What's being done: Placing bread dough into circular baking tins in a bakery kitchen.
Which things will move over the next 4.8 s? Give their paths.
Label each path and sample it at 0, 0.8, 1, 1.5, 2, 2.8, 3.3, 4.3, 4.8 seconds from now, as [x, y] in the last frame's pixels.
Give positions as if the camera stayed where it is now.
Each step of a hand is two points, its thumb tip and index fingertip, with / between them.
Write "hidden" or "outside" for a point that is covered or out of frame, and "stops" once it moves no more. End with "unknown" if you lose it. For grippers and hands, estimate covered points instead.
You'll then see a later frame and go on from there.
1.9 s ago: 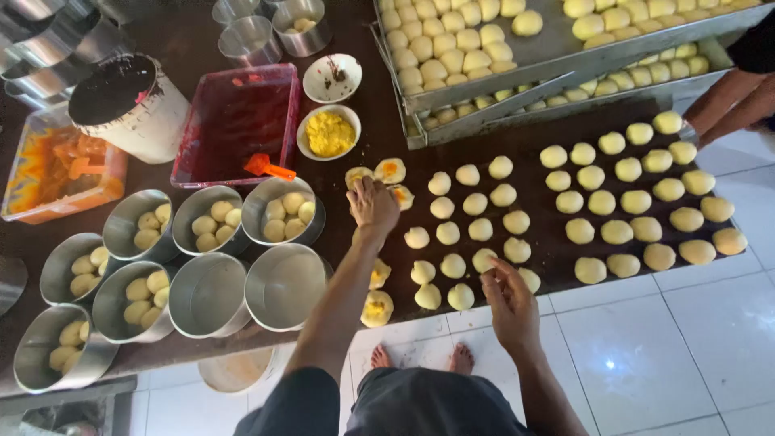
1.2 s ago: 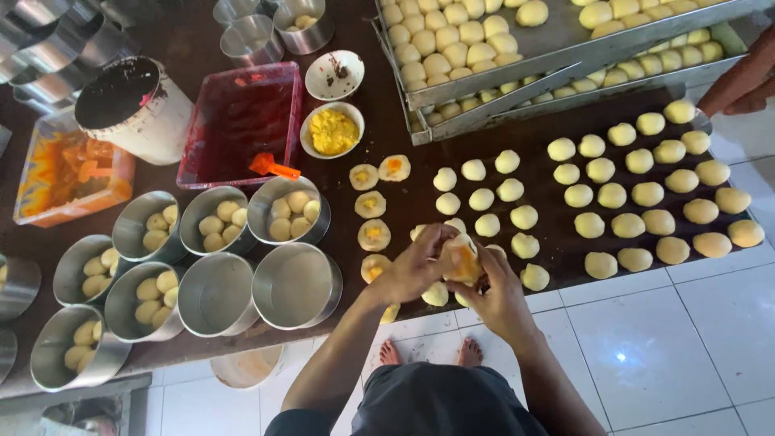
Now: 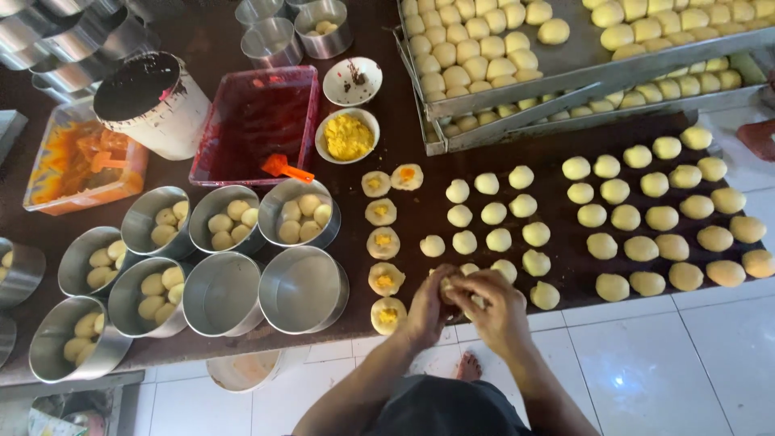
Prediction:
dough piece with orange filling: [451, 288] [450, 256] [444, 244] [430, 214] stops
dough piece with orange filling: [407, 177] [407, 177] [407, 177] [412, 170] [460, 207] [442, 295] [454, 290] [460, 243] [429, 181]
left hand: [443, 267]/[465, 276] [438, 233]/[456, 250] [440, 198]/[436, 195] [406, 156]/[398, 161] [454, 174]/[457, 179] [453, 292]/[447, 275] [435, 268]/[464, 283] [449, 221]/[453, 225] [433, 187]/[433, 183]
right hand: [452, 295]/[456, 283] [491, 262]/[479, 259] [518, 270]/[502, 256] [531, 293]/[518, 282] [482, 285]/[509, 245] [464, 299]/[463, 287] [439, 311]/[448, 279] [469, 283]/[481, 249] [505, 282]/[514, 258]

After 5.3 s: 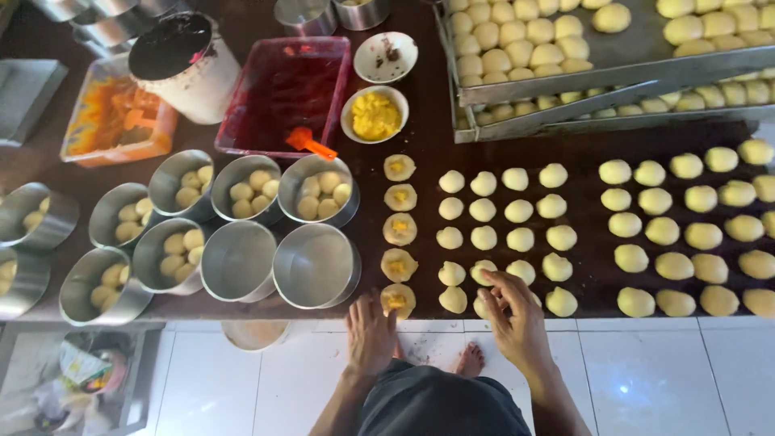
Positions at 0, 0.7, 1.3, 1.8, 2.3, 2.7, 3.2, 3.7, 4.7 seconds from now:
dough piece with yellow filling: [397, 300] [408, 304] [459, 303] [407, 311] [436, 316] [440, 317] [426, 281] [424, 293] [424, 293]
dough piece with yellow filling: [398, 264] [398, 264] [398, 264] [398, 264] [398, 264] [398, 264] [398, 264] [405, 256] [420, 263]
left hand: [393, 308]/[380, 288] [412, 306]/[400, 291] [449, 328]/[448, 290] [412, 264]/[439, 275] [438, 280]/[456, 303] [437, 279]/[450, 291] [420, 276]/[423, 261] [407, 261]/[393, 242] [421, 261]/[424, 243]
right hand: [480, 294]/[480, 273] [478, 326]/[473, 306] [463, 315]/[475, 285] [426, 316]/[423, 303] [437, 310]/[443, 298] [443, 309]/[447, 303] [480, 293]/[492, 269] [474, 300]/[484, 279] [423, 296]/[442, 247]

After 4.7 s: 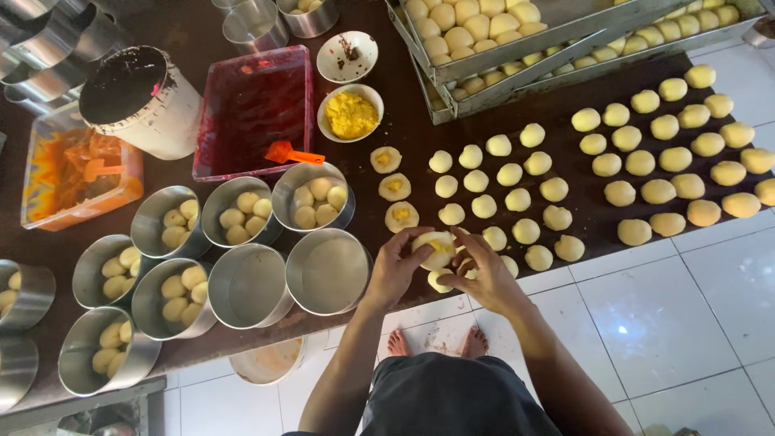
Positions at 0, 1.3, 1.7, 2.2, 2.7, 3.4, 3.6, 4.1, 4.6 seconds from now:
dough piece with yellow filling: [434, 249] [451, 271] [441, 272] [429, 242] stops
dough piece with yellow filling: [402, 217] [402, 217] [402, 217] [402, 217] [400, 210] [455, 221] [492, 266] [488, 282] [462, 258]
left hand: [431, 249]/[430, 231] [433, 254]/[459, 264] [425, 254]/[439, 262] [440, 241]/[434, 229] [401, 207]/[388, 201] [447, 226]/[434, 209] [486, 265]/[475, 243] [489, 290]/[484, 274] [442, 237]/[475, 246]
right hand: [440, 282]/[448, 231] [441, 290]/[459, 246] [432, 283]/[446, 250] [482, 252]/[486, 227] [493, 267]/[490, 252] [474, 290]/[494, 235] [480, 287]/[493, 243] [501, 287]/[499, 279] [455, 272]/[460, 249]

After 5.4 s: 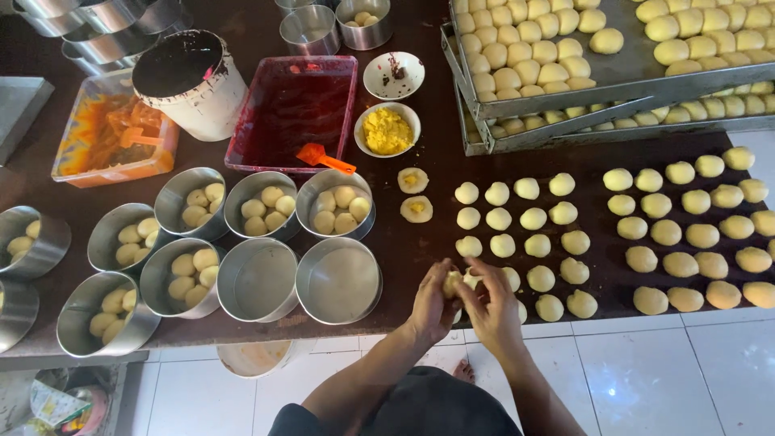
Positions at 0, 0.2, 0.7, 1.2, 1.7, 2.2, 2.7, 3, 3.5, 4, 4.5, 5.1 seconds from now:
dough piece with yellow filling: [454, 285] [462, 287] [438, 239] stops
dough piece with yellow filling: [417, 208] [417, 208] [417, 208] [424, 208] [452, 207] [502, 274] [497, 292] [496, 291] [493, 287] [492, 285] [484, 292] [437, 212]
left hand: [446, 264]/[458, 275] [456, 262]/[465, 270] [461, 241]/[438, 203] [430, 207]/[406, 178] [464, 222]/[455, 197] [497, 297]/[498, 257] [487, 261]/[507, 256] [484, 269]/[515, 292] [483, 264]/[492, 277] [488, 270]/[492, 274] [479, 259]/[498, 271] [451, 204]/[424, 177]
right hand: [458, 285]/[467, 261] [465, 281]/[468, 275] [522, 293]/[536, 267] [520, 297]/[519, 282] [505, 298]/[514, 274] [501, 293]/[516, 264] [512, 296]/[512, 288] [484, 312]/[502, 290] [497, 290]/[501, 279] [492, 294]/[505, 277] [487, 288]/[492, 276] [529, 293]/[555, 266]

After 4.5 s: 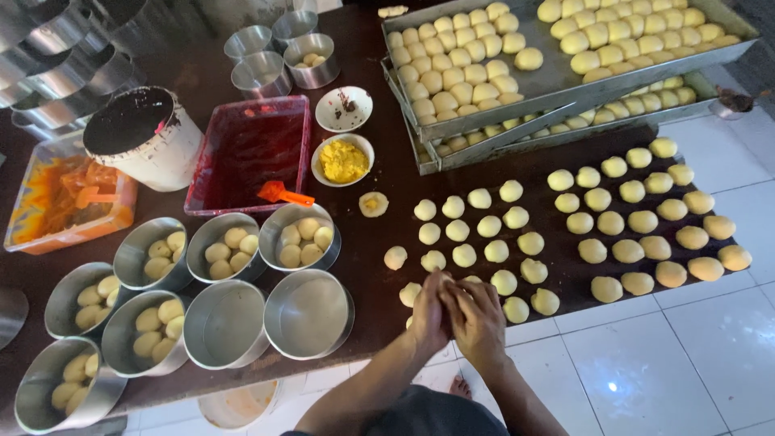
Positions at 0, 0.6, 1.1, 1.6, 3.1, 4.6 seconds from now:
dough piece with yellow filling: [448, 303] [396, 230] stops
dough piece with yellow filling: [373, 203] [373, 203] [377, 203] [431, 231] [432, 305] [395, 204]
left hand: [436, 270]/[455, 280] [409, 222]/[382, 200] [380, 207]/[369, 195] [438, 247]/[439, 239] [427, 287]/[446, 299] [410, 212]/[392, 193]
right hand: [445, 298]/[449, 286] [481, 296]/[500, 267] [477, 299]/[488, 275] [447, 299]/[474, 257] [439, 312]/[441, 302] [486, 296]/[492, 275]

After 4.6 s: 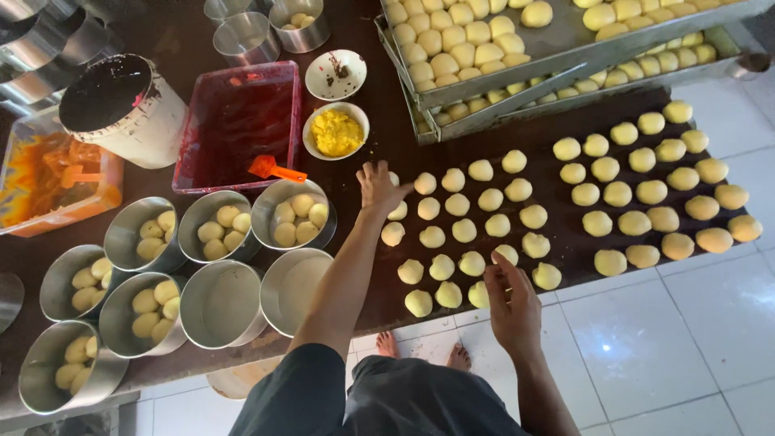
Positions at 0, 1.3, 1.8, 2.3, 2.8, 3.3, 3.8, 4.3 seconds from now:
left hand: [408, 186]/[389, 166] [414, 249]/[400, 227] [406, 252]/[406, 229] [408, 253]/[406, 230] [400, 212]/[397, 188] [396, 185]/[390, 162] [387, 192]/[376, 172] [390, 227]/[383, 207]
right hand: [487, 276]/[494, 254] [475, 281]/[473, 265] [467, 282]/[462, 268] [470, 282]/[465, 268] [470, 288]/[463, 272] [485, 289]/[482, 273] [482, 290]/[479, 275] [511, 298]/[506, 281]

